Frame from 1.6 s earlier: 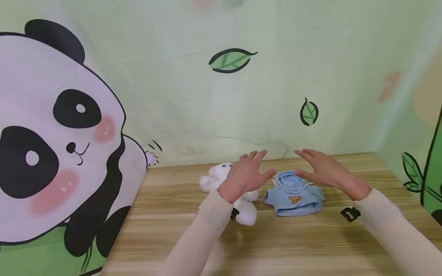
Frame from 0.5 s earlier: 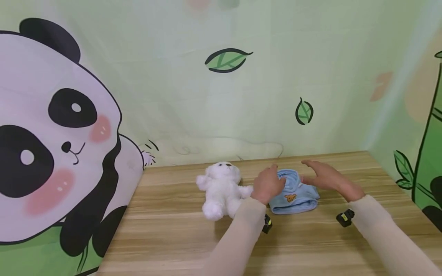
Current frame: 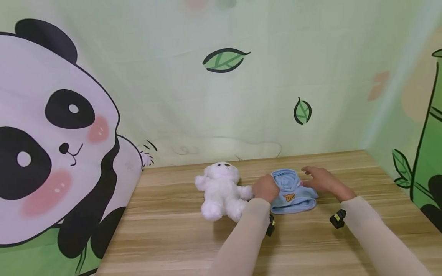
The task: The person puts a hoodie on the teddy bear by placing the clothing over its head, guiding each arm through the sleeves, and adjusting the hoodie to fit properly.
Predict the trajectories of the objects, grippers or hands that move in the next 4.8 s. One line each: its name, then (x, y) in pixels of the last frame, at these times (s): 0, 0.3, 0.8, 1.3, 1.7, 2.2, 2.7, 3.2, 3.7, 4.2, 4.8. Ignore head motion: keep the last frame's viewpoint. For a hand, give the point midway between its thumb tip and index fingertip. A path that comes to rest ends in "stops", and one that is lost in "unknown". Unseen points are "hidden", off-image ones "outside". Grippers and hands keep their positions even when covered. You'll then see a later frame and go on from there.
light blue toy hoodie: (292, 193) (291, 193) (291, 193) (292, 193) (292, 192) (293, 186) (289, 177) (280, 169) (269, 163) (255, 162) (237, 165)
left hand: (267, 183) (266, 185) (266, 185) (268, 185) (268, 184) (271, 178) (265, 167) (259, 158) (248, 153) (234, 152) (218, 154)
right hand: (292, 173) (293, 177) (291, 180) (292, 179) (293, 176) (294, 170) (292, 162) (287, 155) (278, 152) (264, 151) (248, 153)

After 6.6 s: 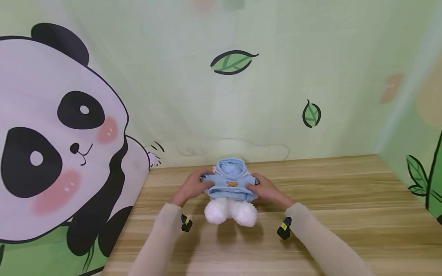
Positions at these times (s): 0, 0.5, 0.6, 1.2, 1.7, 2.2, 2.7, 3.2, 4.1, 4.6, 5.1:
light blue toy hoodie: (231, 181) (251, 185) (254, 186) (259, 188) (259, 188) (258, 187) (259, 187) (260, 185) (262, 159) (263, 152) (259, 157)
white plush teddy bear: (231, 202) (255, 208) (259, 210) (264, 212) (266, 208) stops
left hand: (212, 175) (230, 182) (233, 184) (235, 180) (246, 194) (244, 190) (246, 194) (246, 186) (247, 160) (249, 154) (248, 156)
right hand: (242, 179) (260, 180) (264, 180) (270, 181) (270, 177) (264, 190) (267, 192) (267, 185) (268, 156) (268, 150) (261, 155)

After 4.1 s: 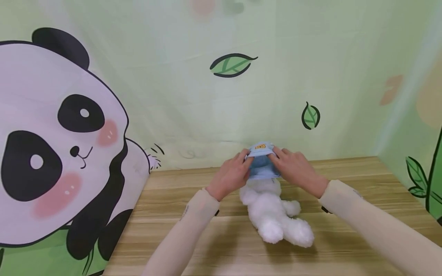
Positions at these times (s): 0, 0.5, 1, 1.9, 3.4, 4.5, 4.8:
light blue toy hoodie: (262, 161) (263, 154) (259, 159) (257, 160) (257, 168) (256, 169) (254, 173)
white plush teddy bear: (268, 209) (268, 209) (268, 209) (268, 209) (262, 205) (258, 204) (255, 205)
left hand: (246, 162) (249, 156) (247, 158) (246, 161) (245, 179) (245, 181) (244, 183)
right hand: (268, 158) (267, 151) (261, 157) (258, 163) (262, 177) (259, 178) (259, 181)

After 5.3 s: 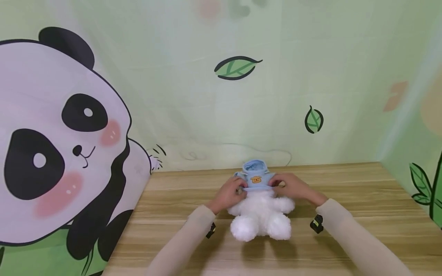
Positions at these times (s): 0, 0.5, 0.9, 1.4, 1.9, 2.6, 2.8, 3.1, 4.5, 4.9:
light blue toy hoodie: (256, 177) (256, 177) (257, 177) (258, 177) (259, 178) (259, 181) (260, 181) (258, 180) (259, 186) (259, 187)
left hand: (242, 186) (239, 186) (241, 187) (243, 184) (245, 183) (240, 187) (241, 185) (246, 185) (248, 198) (247, 201)
right hand: (265, 184) (268, 186) (267, 186) (265, 184) (265, 184) (268, 188) (267, 186) (262, 186) (261, 198) (262, 201)

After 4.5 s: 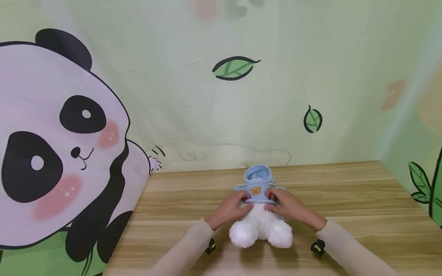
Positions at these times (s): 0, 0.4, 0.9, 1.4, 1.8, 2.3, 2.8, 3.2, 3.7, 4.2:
light blue toy hoodie: (258, 186) (259, 187) (258, 187) (259, 188) (260, 185) (260, 189) (259, 191) (259, 194) stops

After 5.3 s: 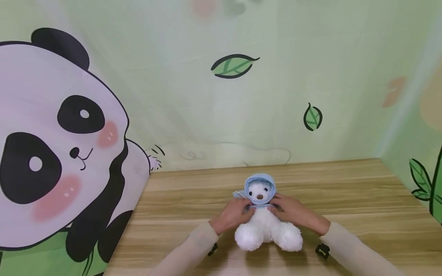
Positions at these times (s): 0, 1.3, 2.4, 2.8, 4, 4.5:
light blue toy hoodie: (260, 195) (260, 191) (261, 185) (262, 179) (264, 178) (266, 179)
white plush teddy bear: (264, 218) (265, 213) (261, 211) (260, 208) (267, 209) (270, 208)
left hand: (249, 202) (244, 194) (238, 190) (239, 191) (247, 191) (242, 177)
right hand: (262, 201) (263, 195) (257, 193) (261, 188) (273, 192) (278, 184)

